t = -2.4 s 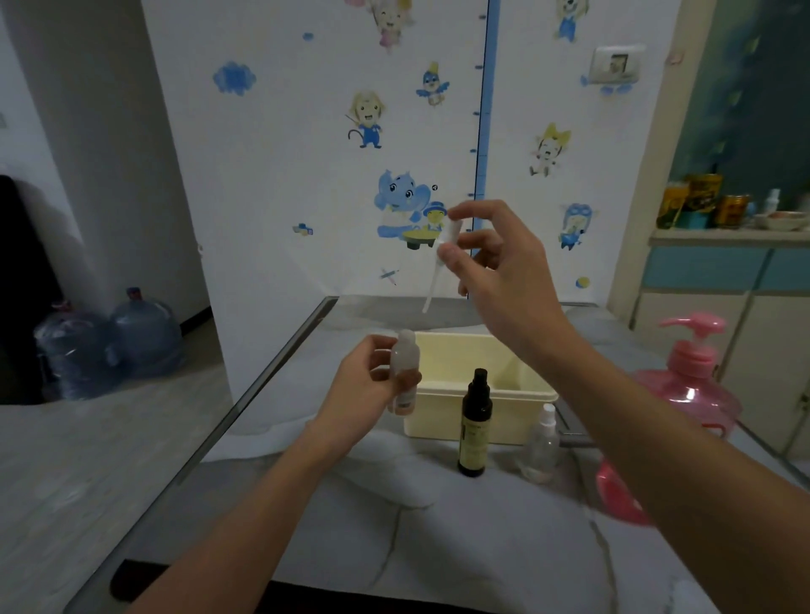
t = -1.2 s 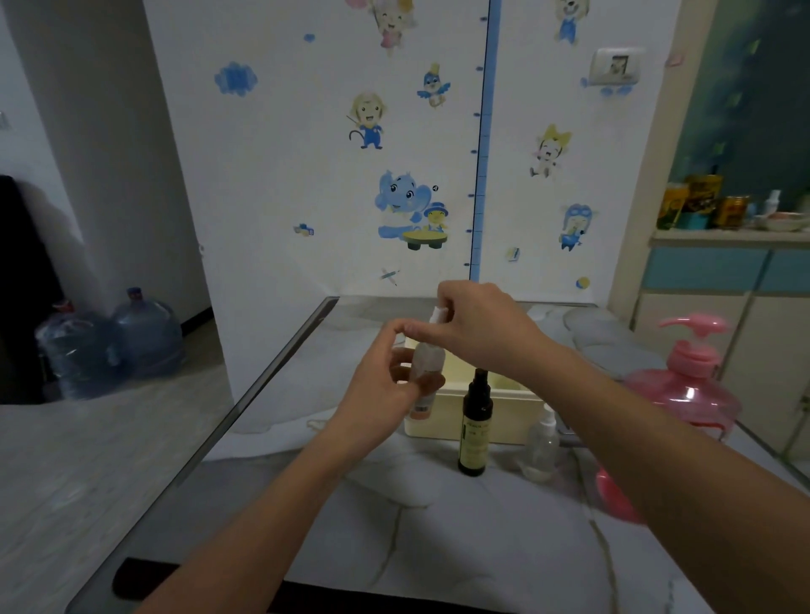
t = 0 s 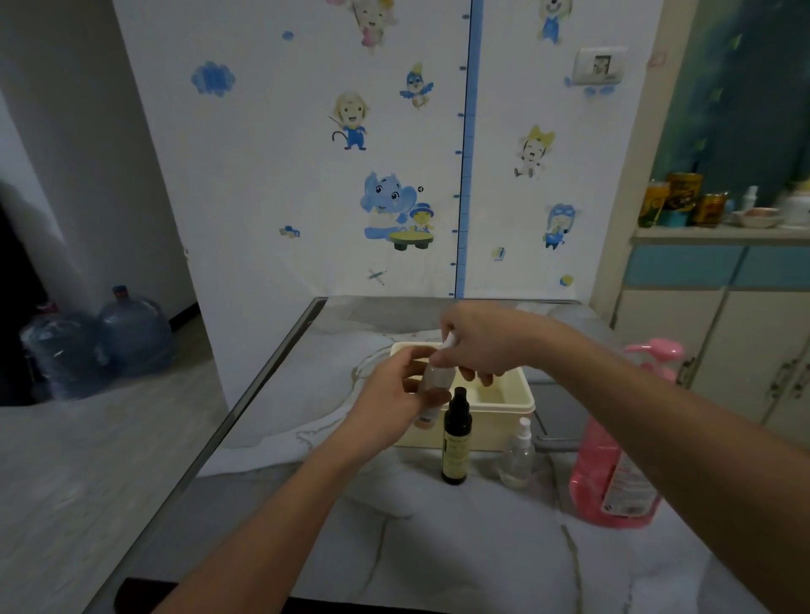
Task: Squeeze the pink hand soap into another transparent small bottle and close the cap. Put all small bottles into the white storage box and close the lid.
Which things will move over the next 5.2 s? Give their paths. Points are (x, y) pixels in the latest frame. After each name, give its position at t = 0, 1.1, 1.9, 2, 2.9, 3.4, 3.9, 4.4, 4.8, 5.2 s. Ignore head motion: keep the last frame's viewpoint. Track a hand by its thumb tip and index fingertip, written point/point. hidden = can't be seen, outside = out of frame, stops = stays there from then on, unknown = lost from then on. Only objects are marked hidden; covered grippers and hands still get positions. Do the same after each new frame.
small translucent bottle with label: (434, 390) (458, 351) (477, 393) (481, 397) (494, 401) stops
white spray cap with tube: (449, 342) (462, 312) (488, 384) (490, 391) (501, 394) stops
dark spray bottle with yellow label: (457, 439) (457, 439) (457, 439) (457, 439) (457, 439) (456, 442) (453, 441) (464, 329) (473, 367) (476, 395)
left hand: (449, 391)/(444, 355) (465, 346)/(456, 326) (486, 403)/(471, 399) (487, 405)/(472, 402) (462, 334)/(473, 344) (474, 416)/(474, 390) (469, 458)/(458, 406) (479, 338)/(457, 309) (487, 376)/(473, 348) (480, 408)/(469, 397)
right hand: (430, 356)/(449, 356) (492, 491)/(530, 443) stops

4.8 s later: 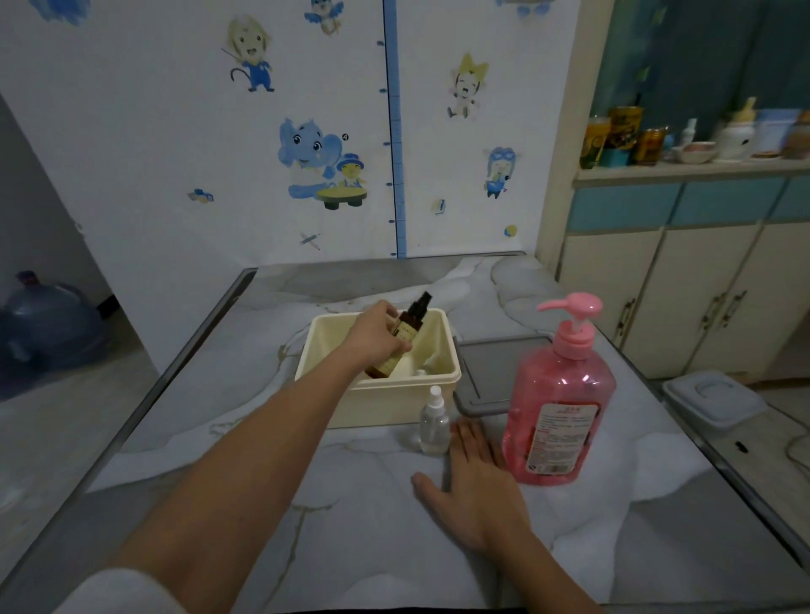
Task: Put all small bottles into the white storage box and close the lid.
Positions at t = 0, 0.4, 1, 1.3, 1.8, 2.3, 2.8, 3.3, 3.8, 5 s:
dark spray bottle with yellow label: (400, 337) (409, 364) stops
small clear round spray bottle: (434, 424) (434, 424) (434, 424) (434, 424) (433, 420) (377, 307) (368, 361) (366, 371) hidden (365, 370)
left hand: (413, 345)/(399, 315) (410, 379)/(400, 367) (404, 327)/(413, 321) (435, 410)/(434, 393) (447, 431)/(437, 390) (389, 318)/(380, 290) (373, 367)/(373, 352) (375, 368)/(365, 329) (429, 300)/(432, 281) (516, 383)/(517, 384)
right hand: (418, 468)/(458, 411) (418, 467)/(459, 411) (416, 468)/(457, 412) (416, 469)/(455, 413) (416, 469)/(453, 413) (417, 470)/(457, 414) (418, 469)/(458, 413) (416, 468)/(459, 412) (455, 403)/(450, 370) (551, 394)/(565, 384)

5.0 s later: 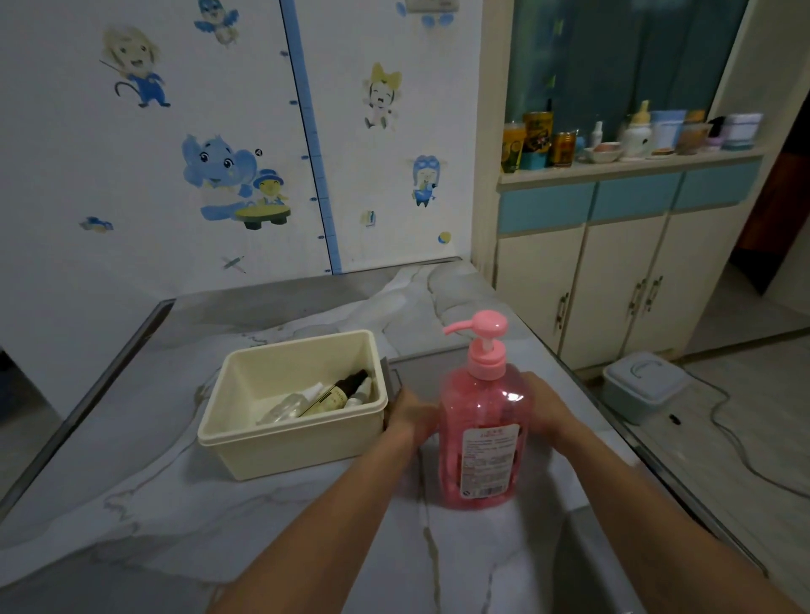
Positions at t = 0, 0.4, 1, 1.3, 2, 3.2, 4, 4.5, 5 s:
gray box lid: (433, 377) (463, 360) (486, 318) (434, 281) (277, 330) (294, 377) (299, 382) (297, 384) (285, 380)
left hand: (450, 401)/(452, 400) (436, 389)/(447, 392) (418, 357)/(416, 320) (359, 319)/(376, 296) (196, 370)/(214, 349) (255, 363)/(227, 338) (261, 366)/(239, 397) (249, 365)/(219, 385) (292, 422)/(269, 363)
right hand: (487, 405)/(502, 392) (537, 383)/(547, 367) (553, 326)/(577, 304) (508, 279)/(527, 266) (356, 331)/(368, 324) (322, 354)/(356, 324) (340, 359)/(396, 365) (346, 353)/(379, 363) (286, 406)/(310, 359)

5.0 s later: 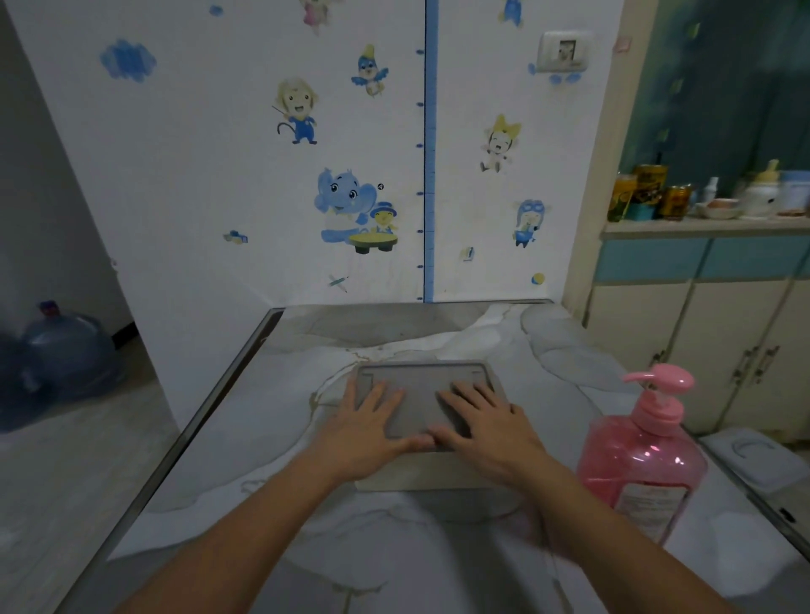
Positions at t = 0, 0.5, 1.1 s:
gray box lid: (424, 400) (420, 385) (415, 356)
white storage box: (425, 466) (418, 435) (414, 395)
left hand: (430, 442)/(400, 381) (413, 440)/(400, 365) (408, 403)/(398, 340)
right hand: (428, 426)/(441, 383) (435, 442)/(434, 370) (427, 406)/(427, 344)

